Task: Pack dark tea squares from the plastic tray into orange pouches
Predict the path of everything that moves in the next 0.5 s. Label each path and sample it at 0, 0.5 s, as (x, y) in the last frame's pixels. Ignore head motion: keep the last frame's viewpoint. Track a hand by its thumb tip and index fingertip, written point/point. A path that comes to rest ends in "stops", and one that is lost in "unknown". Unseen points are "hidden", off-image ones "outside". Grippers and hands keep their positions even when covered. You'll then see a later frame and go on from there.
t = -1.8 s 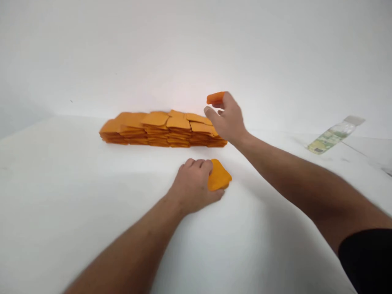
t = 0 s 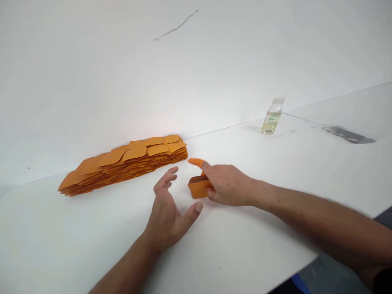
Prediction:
left hand: (197, 202)/(175, 171) (206, 218)/(187, 176)
right hand: (212, 186)/(191, 162) (210, 194)/(184, 168)

